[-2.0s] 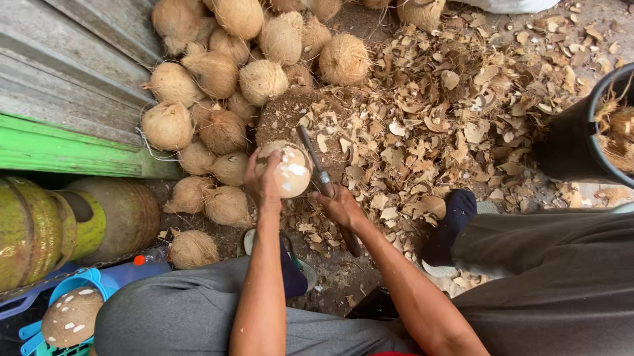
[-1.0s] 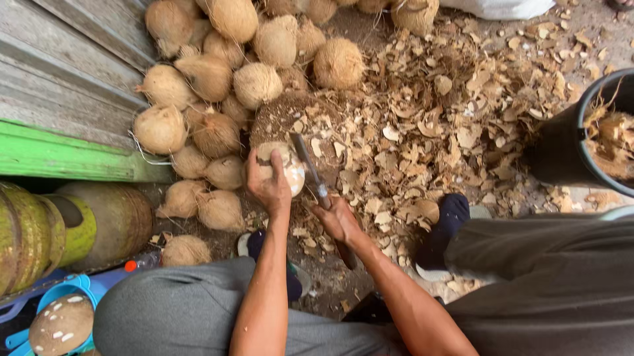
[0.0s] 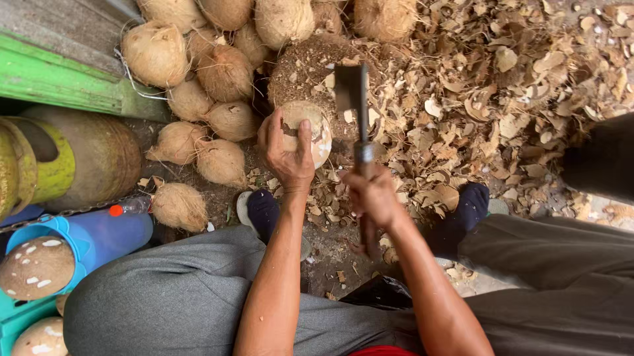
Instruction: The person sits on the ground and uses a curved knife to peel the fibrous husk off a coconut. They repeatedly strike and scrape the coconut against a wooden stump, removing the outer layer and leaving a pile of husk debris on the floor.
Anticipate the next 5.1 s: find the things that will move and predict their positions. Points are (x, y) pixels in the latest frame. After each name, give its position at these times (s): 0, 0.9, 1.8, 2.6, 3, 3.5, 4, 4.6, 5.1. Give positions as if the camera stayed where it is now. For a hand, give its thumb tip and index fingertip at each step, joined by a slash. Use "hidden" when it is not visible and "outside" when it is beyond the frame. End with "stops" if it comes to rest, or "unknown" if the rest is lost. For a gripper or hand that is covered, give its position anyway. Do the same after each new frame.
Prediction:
partly shelled coconut: (301, 134) (303, 136) (308, 153) (319, 135) (313, 128) (314, 138) (317, 132) (321, 147) (299, 136)
knife with wooden handle: (364, 158) (349, 177) (351, 191) (386, 164) (363, 179) (375, 168) (364, 176) (362, 193) (362, 192)
left hand: (301, 124)/(280, 110) (303, 121)/(280, 109) (295, 128)/(282, 124) (316, 116)/(301, 98) (330, 111)/(278, 90) (308, 113)/(287, 115) (315, 112)/(280, 115) (326, 121)/(294, 121) (295, 110)/(276, 121)
right hand: (344, 178)/(354, 188) (330, 190)/(338, 201) (339, 197)/(346, 211) (359, 175)/(364, 192) (350, 187)/(377, 173) (359, 181)/(364, 191) (352, 193)/(354, 202) (349, 197)/(364, 213) (351, 204)/(358, 210)

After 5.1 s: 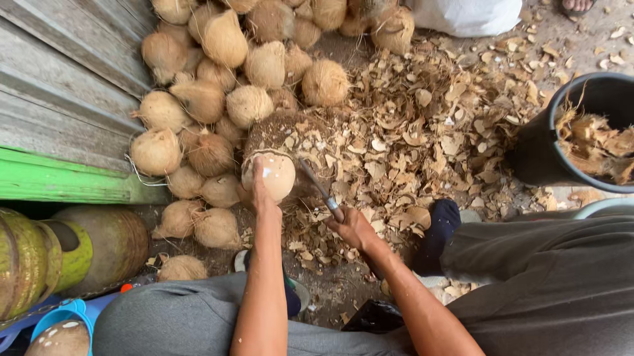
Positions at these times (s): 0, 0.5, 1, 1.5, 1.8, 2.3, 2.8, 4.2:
partly shelled coconut: (270, 176) (283, 182) (281, 185) (280, 175) (282, 184) (277, 178) stops
knife with wooden handle: (334, 209) (344, 208) (332, 197) (322, 200) stops
left hand: (260, 155)/(251, 170) (288, 169)/(263, 155) (260, 165)/(263, 169) (264, 161)/(264, 166) (264, 169)/(261, 173) (260, 159)/(258, 164) (258, 153)/(260, 161) (265, 154)/(249, 158)
right hand: (327, 221)/(335, 226) (330, 212)/(339, 219) (319, 205)/(328, 215) (311, 207)/(320, 219) (318, 206)/(316, 204) (319, 207)/(322, 212) (312, 201)/(316, 196) (309, 208)/(312, 212)

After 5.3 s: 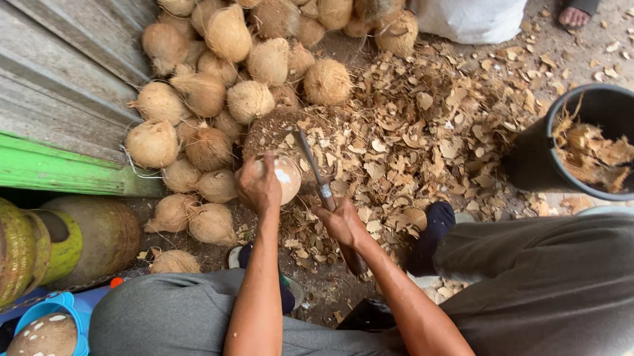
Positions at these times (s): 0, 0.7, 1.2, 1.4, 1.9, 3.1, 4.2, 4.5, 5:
left hand: (269, 150)/(257, 156) (258, 160)/(261, 166) (267, 158)/(254, 160) (262, 157)/(250, 157) (269, 158)/(257, 159) (264, 170)/(248, 178) (267, 156)/(270, 159) (262, 153)/(263, 159) (262, 154)/(262, 160)

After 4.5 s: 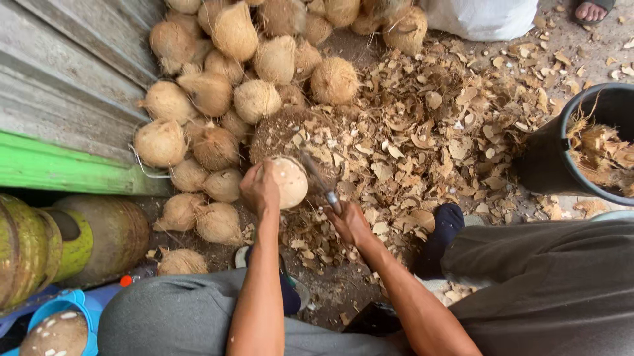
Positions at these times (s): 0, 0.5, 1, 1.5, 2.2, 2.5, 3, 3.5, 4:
left hand: (267, 157)/(269, 163) (267, 158)/(268, 163) (264, 155)/(266, 162) (271, 157)/(266, 161) (279, 163)/(268, 165) (274, 159)/(250, 164) (269, 163)/(265, 168) (268, 162)/(260, 157) (259, 154)/(262, 162)
right hand: (326, 205)/(329, 219) (318, 204)/(327, 220) (319, 201)/(324, 215) (322, 206)/(322, 202) (321, 210)/(318, 206) (314, 211)/(323, 213) (306, 217)/(324, 225) (314, 207)/(319, 201) (318, 210)/(318, 213)

